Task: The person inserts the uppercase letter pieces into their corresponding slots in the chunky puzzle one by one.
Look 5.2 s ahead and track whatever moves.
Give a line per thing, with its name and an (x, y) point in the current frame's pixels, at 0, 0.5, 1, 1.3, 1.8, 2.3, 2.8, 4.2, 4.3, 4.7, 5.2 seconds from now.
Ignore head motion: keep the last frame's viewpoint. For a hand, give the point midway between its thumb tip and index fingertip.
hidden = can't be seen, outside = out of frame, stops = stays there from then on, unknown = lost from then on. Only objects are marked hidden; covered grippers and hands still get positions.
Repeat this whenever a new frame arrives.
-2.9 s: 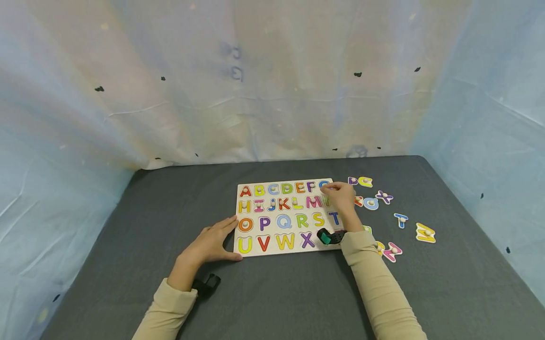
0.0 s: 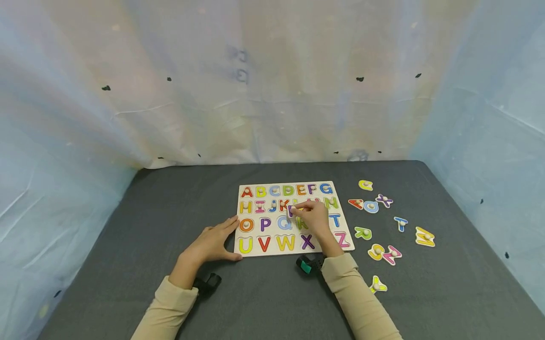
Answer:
purple letter P piece: (291, 211) (264, 224) stops
light blue letter Q piece: (370, 207) (370, 207) (370, 207) (370, 207) (370, 207) (370, 207) (370, 207) (369, 209) (369, 209) (368, 209) (359, 205)
right hand: (289, 210) (265, 222) (260, 223) (260, 223) (263, 221) (291, 205) (324, 198) (370, 209) (370, 209) (368, 208) (359, 206)

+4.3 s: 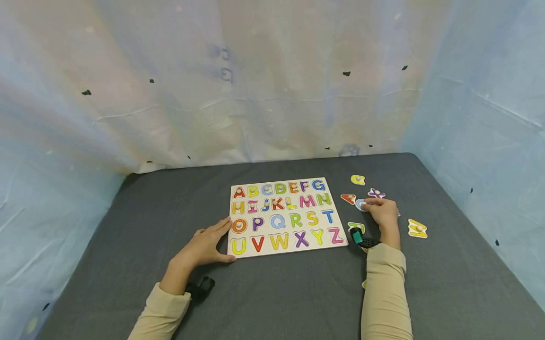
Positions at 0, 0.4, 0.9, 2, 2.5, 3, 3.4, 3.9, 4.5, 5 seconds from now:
light blue letter Q piece: (361, 204) (360, 204) (351, 201) (316, 201) (294, 212) (279, 217) (277, 220) stops
right hand: (362, 204) (361, 204) (351, 201) (314, 203) (292, 213) (278, 218) (274, 222) (273, 223) (290, 212) (325, 216)

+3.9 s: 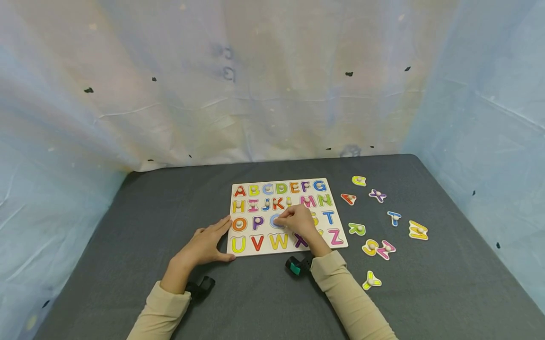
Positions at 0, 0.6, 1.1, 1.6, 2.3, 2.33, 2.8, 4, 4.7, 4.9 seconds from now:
green letter R piece: (357, 229) (357, 229) (357, 229) (357, 229) (356, 228) (356, 228) (355, 228) (319, 216) (299, 219) (297, 219)
right hand: (274, 223) (291, 212) (326, 216) (355, 224) (357, 232) (357, 232) (356, 230) (318, 217) (298, 219) (295, 219)

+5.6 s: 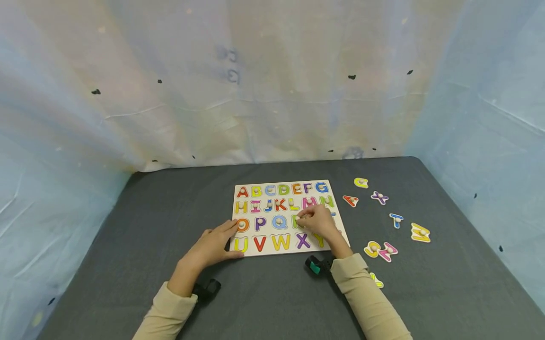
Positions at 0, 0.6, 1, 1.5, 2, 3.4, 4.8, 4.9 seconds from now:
yellow letter S piece: (372, 249) (372, 249) (372, 249) (372, 249) (370, 249) (366, 236) (321, 217) (318, 218)
right hand: (295, 221) (316, 215) (339, 216) (361, 233) (369, 248) (365, 238) (321, 217) (318, 217)

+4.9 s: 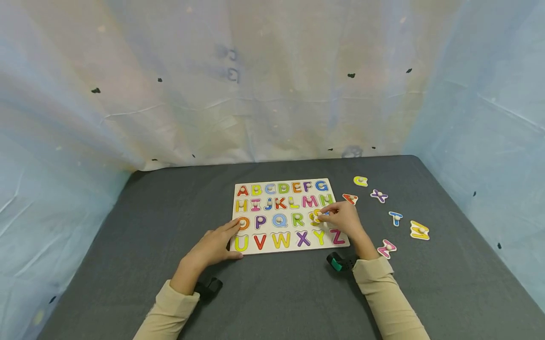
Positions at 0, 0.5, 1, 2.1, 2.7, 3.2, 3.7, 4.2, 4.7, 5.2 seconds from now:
blue letter T piece: (396, 218) (396, 218) (396, 218) (396, 218) (396, 218) (395, 217) (394, 216) (371, 210) (342, 212) (330, 216)
right hand: (318, 216) (312, 217) (312, 218) (348, 211) (388, 208) (396, 217) (393, 217) (371, 211) (343, 213) (330, 217)

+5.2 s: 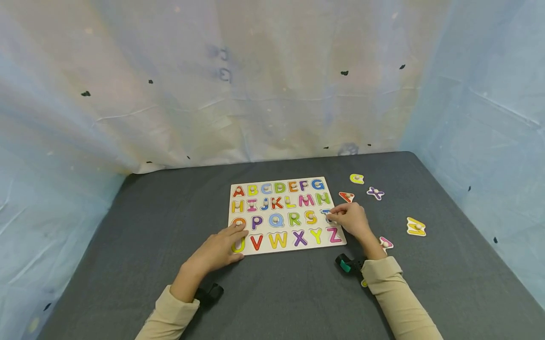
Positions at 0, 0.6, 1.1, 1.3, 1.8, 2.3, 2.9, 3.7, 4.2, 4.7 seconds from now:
yellow letter U piece: (357, 178) (357, 178) (357, 178) (357, 178) (357, 178) (355, 179) (354, 179) (341, 179) (312, 196) (280, 221)
right hand: (327, 215) (325, 216) (326, 215) (330, 210) (348, 189) (358, 178) (356, 178) (342, 178) (311, 195) (278, 221)

